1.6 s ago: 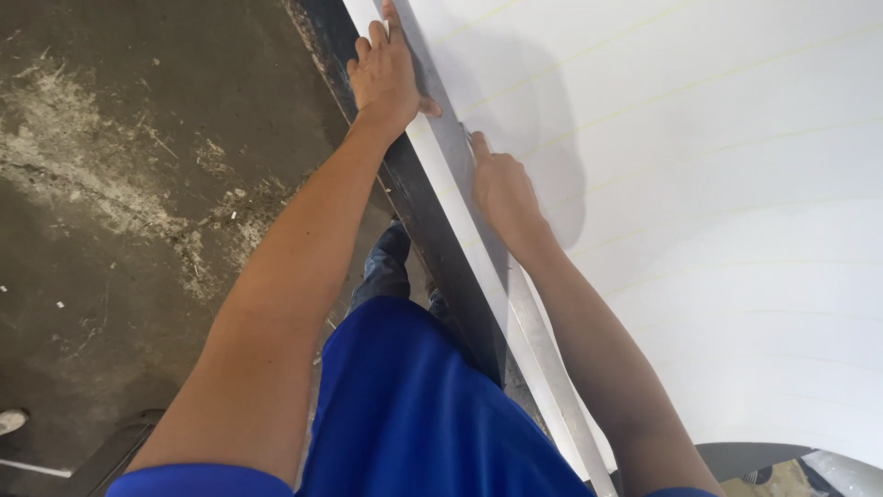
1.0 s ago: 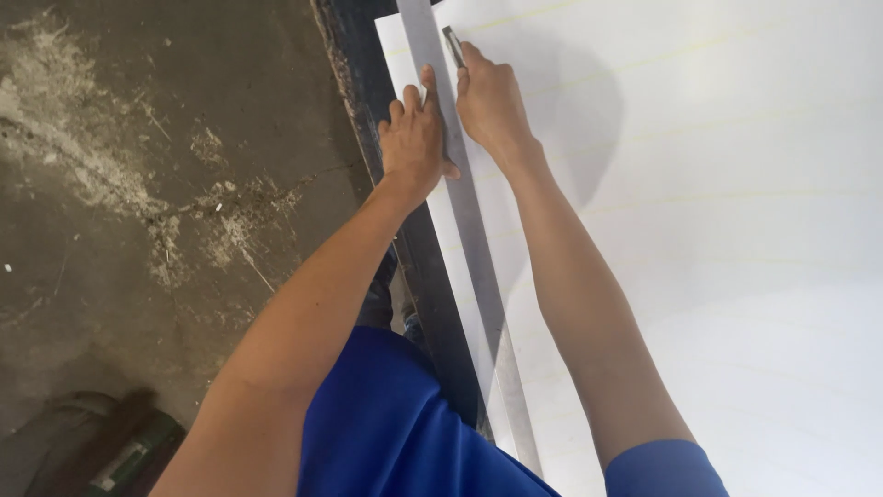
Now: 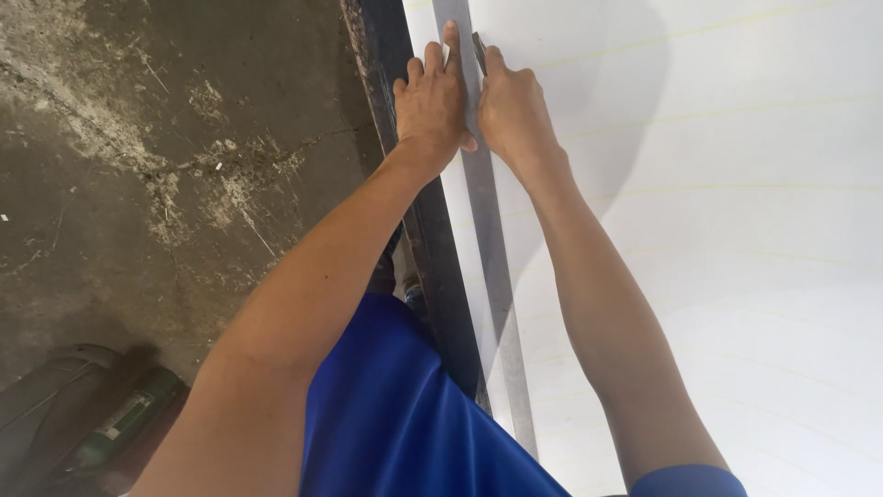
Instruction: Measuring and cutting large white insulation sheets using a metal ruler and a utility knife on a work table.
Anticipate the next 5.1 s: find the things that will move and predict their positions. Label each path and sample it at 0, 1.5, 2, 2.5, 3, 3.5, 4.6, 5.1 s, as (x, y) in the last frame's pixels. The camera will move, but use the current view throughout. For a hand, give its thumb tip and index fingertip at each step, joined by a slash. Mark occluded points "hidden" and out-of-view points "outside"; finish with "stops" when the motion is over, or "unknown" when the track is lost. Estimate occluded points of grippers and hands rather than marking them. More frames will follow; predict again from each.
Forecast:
utility knife: (480, 52) outside outside (476, 46) (497, 172) (514, 173) (491, 136) (501, 203)
long metal ruler: (488, 228) (482, 205) (481, 204) (484, 220) (486, 235) (490, 240) (493, 255) (491, 255)
left hand: (475, 146)/(447, 23) (471, 150)/(444, 30) (472, 151)/(448, 31) (457, 138)/(446, 30) (471, 148)/(446, 34) (472, 143)/(448, 45) (468, 154)/(448, 89) (468, 148)/(447, 81)
right hand: (495, 84)/(486, 79) (486, 36)/(486, 5) (479, 26)/outside (468, 131)/(484, 55) (504, 204)/(502, 179) (519, 201)/(522, 174) (501, 164)/(497, 148) (515, 228)/(510, 210)

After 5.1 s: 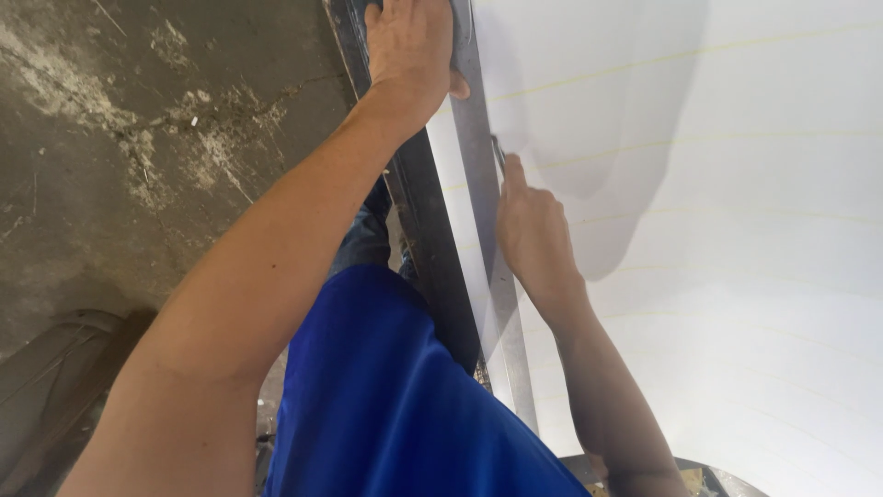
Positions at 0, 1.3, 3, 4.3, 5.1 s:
utility knife: (499, 156) (514, 250) (536, 379) (547, 387) (542, 416)
long metal ruler: (488, 214) (505, 295) (521, 352) (529, 396) (526, 393)
left hand: (461, 88)/(434, 3) (485, 190)/(471, 155) (503, 270)/(488, 283) (522, 379)/(513, 341) (520, 372)/(509, 338)
right hand: (515, 186)/(510, 164) (522, 280)/(525, 246) (541, 400)/(541, 375) (552, 406)/(553, 383) (548, 438)/(547, 409)

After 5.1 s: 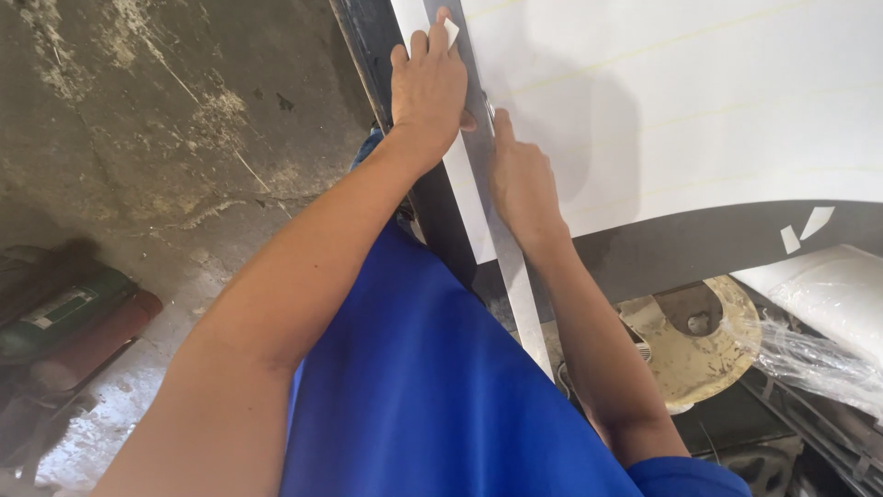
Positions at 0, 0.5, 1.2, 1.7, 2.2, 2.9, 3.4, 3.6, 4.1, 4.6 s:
utility knife: (491, 116) (506, 167) (508, 179) (525, 241) (531, 270) (644, 328) (612, 235) (583, 232) (565, 240) (565, 240)
long metal ruler: (480, 145) (480, 151) (486, 165) (499, 202) (502, 207) (542, 219) (601, 162) (601, 122) stops
narrow white insulation strip: (458, 166) (458, 166) (458, 166) (458, 166) (458, 166) (455, 115) (411, 49) (367, 60) (109, 97) outside
left hand: (471, 124)/(445, 56) (476, 122)/(445, 58) (484, 191)/(461, 116) (490, 185)/(464, 134) (490, 186)/(465, 129) (472, 198)/(387, 145) (437, 184)/(405, 163) (398, 200)/(390, 195) (198, 313)/(190, 304) (113, 293)/(120, 276)
right hand: (503, 148)/(500, 114) (521, 206)/(516, 172) (516, 218)/(513, 192) (533, 275)/(531, 251) (537, 296)/(536, 276) (627, 342)/(627, 339) (600, 258)/(628, 247) (532, 234)/(552, 222) (176, 100)/(207, 62) outside

